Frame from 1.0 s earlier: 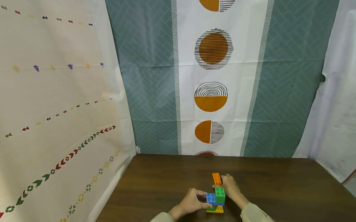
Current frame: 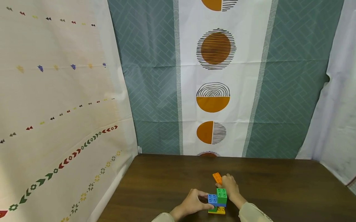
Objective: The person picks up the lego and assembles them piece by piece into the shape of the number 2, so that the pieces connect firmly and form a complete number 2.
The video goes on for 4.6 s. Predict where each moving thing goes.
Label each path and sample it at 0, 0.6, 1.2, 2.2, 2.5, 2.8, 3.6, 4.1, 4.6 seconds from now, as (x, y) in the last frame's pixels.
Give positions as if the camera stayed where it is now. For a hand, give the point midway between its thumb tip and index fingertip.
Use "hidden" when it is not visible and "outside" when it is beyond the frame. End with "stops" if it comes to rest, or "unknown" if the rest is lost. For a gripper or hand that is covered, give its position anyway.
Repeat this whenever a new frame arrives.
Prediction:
orange lego brick: (217, 178) (223, 177) (224, 175) (216, 183) (216, 186) (216, 189) (217, 191) stops
right hand: (218, 185) (223, 181) (225, 178) (217, 185) (217, 189) (217, 191) (218, 193) stops

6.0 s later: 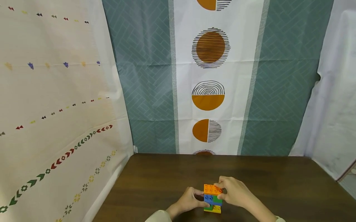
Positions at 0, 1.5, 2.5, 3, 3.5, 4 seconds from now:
orange lego brick: (213, 189) (209, 172) (208, 157) (206, 158) (206, 162) (205, 167)
green, blue and yellow lego stack: (213, 202) (208, 188) (208, 176) (208, 175) (208, 176) (208, 179)
left hand: (209, 202) (205, 188) (201, 180) (202, 180) (202, 180) (203, 183)
right hand: (214, 193) (209, 173) (212, 155) (209, 161) (210, 167) (210, 171)

